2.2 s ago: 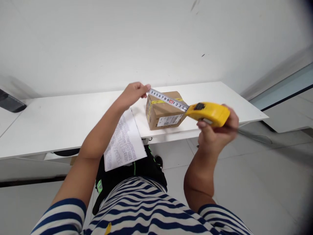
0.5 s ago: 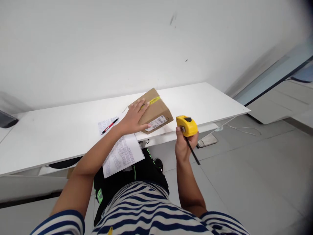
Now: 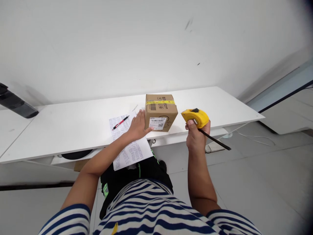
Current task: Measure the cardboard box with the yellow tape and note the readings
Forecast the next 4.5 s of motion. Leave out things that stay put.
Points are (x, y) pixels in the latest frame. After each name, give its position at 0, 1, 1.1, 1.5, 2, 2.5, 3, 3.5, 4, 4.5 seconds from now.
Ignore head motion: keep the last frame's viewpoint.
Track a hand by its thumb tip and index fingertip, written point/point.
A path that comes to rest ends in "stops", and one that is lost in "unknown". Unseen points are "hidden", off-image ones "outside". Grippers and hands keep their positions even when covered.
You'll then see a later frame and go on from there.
yellow tape measure: (196, 117) (194, 97) (196, 93) (184, 96) (187, 98) (183, 105) (123, 114) (105, 114) (113, 114) (113, 114)
red and black pen: (121, 122) (121, 122) (121, 122) hidden hidden hidden hidden (119, 124) (142, 125) (140, 126)
left hand: (156, 127)/(146, 108) (143, 94)/(138, 102) (142, 96)/(138, 103) (151, 102)/(144, 110) (149, 102)/(145, 110) (148, 101)/(143, 109) (113, 109)/(126, 113) (99, 110)/(103, 109) (110, 107)/(112, 109) (110, 107)/(112, 109)
right hand: (187, 121)/(197, 116) (191, 103)/(204, 90) (193, 99)/(205, 87) (181, 101)/(189, 91) (186, 104)/(193, 94) (178, 116)/(195, 95) (124, 120)/(125, 106) (131, 120)/(129, 120) (136, 121)/(134, 126) (131, 127)/(141, 131)

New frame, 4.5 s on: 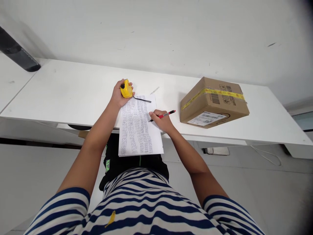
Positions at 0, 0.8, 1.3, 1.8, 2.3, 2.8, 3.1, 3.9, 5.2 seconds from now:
yellow tape measure: (127, 89) (128, 90) (127, 91) (126, 90) (126, 90) (127, 91) (127, 92) (176, 109) (274, 90)
left hand: (125, 78)/(127, 82) (127, 80)/(129, 81) (125, 80)/(127, 81) (124, 81)/(125, 82) (124, 81)/(126, 83) (125, 80)/(127, 83) (126, 80)/(127, 83) (194, 83)/(199, 100) (212, 78)/(198, 89)
right hand: (147, 112)/(157, 120) (150, 113)/(159, 120) (151, 112)/(159, 119) (151, 113)/(160, 119) (150, 112)/(159, 119) (151, 112)/(160, 118) (151, 112)/(159, 119) (157, 121)/(168, 107) (268, 95)/(277, 83)

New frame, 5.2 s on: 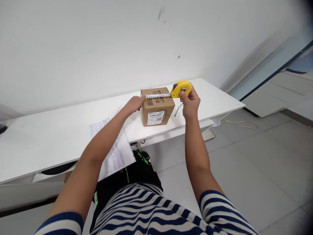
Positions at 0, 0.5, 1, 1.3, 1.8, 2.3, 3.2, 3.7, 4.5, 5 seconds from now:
yellow tape measure: (181, 89) (194, 104) (166, 112) (166, 112) (183, 125) (181, 126) (175, 127) (173, 104) (118, 120) (98, 119)
cardboard box with yellow tape strip: (157, 107) (157, 107) (157, 107) (157, 107) (157, 107) (144, 116) stops
red and black pen: hidden hidden hidden hidden hidden hidden hidden hidden (101, 144) (111, 138)
left hand: (144, 94)/(141, 104) (146, 83)/(143, 91) (157, 85)/(153, 90) (157, 84)/(152, 90) (177, 106)/(171, 106) (135, 127)/(129, 112) (141, 111)/(133, 117) (136, 109)/(130, 115) (112, 111)/(120, 119) (90, 113)/(97, 112)
right hand: (181, 93)/(186, 83) (184, 108)/(205, 97) (159, 114)/(170, 106) (157, 114)/(167, 107) (171, 123)/(185, 123) unknown

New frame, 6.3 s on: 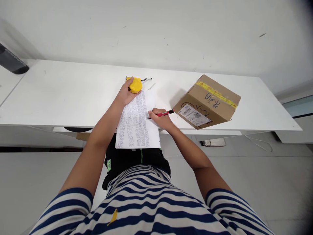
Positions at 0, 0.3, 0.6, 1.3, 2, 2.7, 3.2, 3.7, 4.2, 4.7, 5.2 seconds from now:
yellow tape measure: (134, 85) (135, 85) (134, 84) (134, 86) (134, 88) (134, 88) (128, 83) (154, 99) (159, 108) (165, 112) (172, 116)
red and black pen: (160, 114) (161, 114) (161, 114) (161, 114) (162, 114) (162, 114) (148, 109) hidden hidden hidden hidden
left hand: (134, 75)/(137, 78) (130, 73)/(137, 77) (126, 72)/(136, 78) (123, 72)/(133, 79) (126, 75)/(132, 80) (129, 76)/(133, 81) (120, 75)/(125, 77) (154, 85)/(157, 87) (169, 97)/(169, 101) (147, 104)/(140, 108) (154, 108)/(145, 111)
right hand: (148, 112)/(155, 119) (148, 111)/(154, 119) (149, 111)/(154, 119) (149, 111)/(154, 119) (150, 110)/(154, 118) (150, 109)/(154, 117) (152, 109)/(150, 102) (147, 109)/(158, 96) (152, 114)/(158, 102) (166, 114)/(164, 108) (167, 118)/(174, 112)

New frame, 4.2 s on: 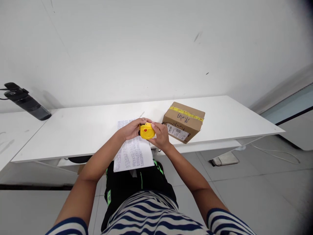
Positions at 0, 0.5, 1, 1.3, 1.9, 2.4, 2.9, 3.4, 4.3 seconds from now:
yellow tape measure: (147, 131) (154, 133) (157, 135) (164, 132) (220, 135) (226, 118) (222, 120) (227, 120) (186, 128)
left hand: (148, 122)/(152, 125) (137, 129)/(133, 132) (141, 131)/(135, 134) (143, 123)/(138, 127) (187, 124)/(184, 123) (188, 102)/(177, 107) (179, 105)/(170, 112) (178, 106)/(171, 109) (204, 108)/(197, 107)
right hand: (145, 137)/(148, 126) (157, 135)/(154, 131) (157, 139)/(159, 132) (164, 138)/(165, 132) (204, 148)/(226, 129) (244, 120)/(227, 125) (232, 117)/(226, 122) (242, 118)/(232, 123) (186, 134)/(203, 118)

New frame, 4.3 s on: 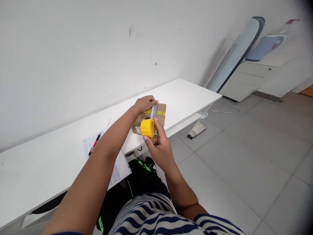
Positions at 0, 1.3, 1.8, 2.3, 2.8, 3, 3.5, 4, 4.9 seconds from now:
yellow tape measure: (148, 128) (165, 133) (185, 132) (157, 142) (154, 142) (152, 134) (138, 129) (149, 98) (144, 102)
cardboard box with yellow tape strip: (150, 118) (148, 119) (136, 117) (121, 129) stops
left hand: (158, 102)/(154, 103) (154, 95)/(150, 104) (127, 99)/(126, 108) (102, 122)/(104, 123) (105, 120)/(107, 122) (104, 122)/(111, 127) (127, 130)/(125, 135) (107, 118)/(103, 125) (113, 118)/(107, 128)
right hand: (145, 137)/(154, 117) (155, 134)/(167, 124) (194, 132)/(176, 134) (166, 142)/(152, 144) (155, 143)/(150, 142) (143, 142)/(148, 130) (133, 141)/(139, 121) (150, 101)/(154, 89) (145, 106)/(148, 94)

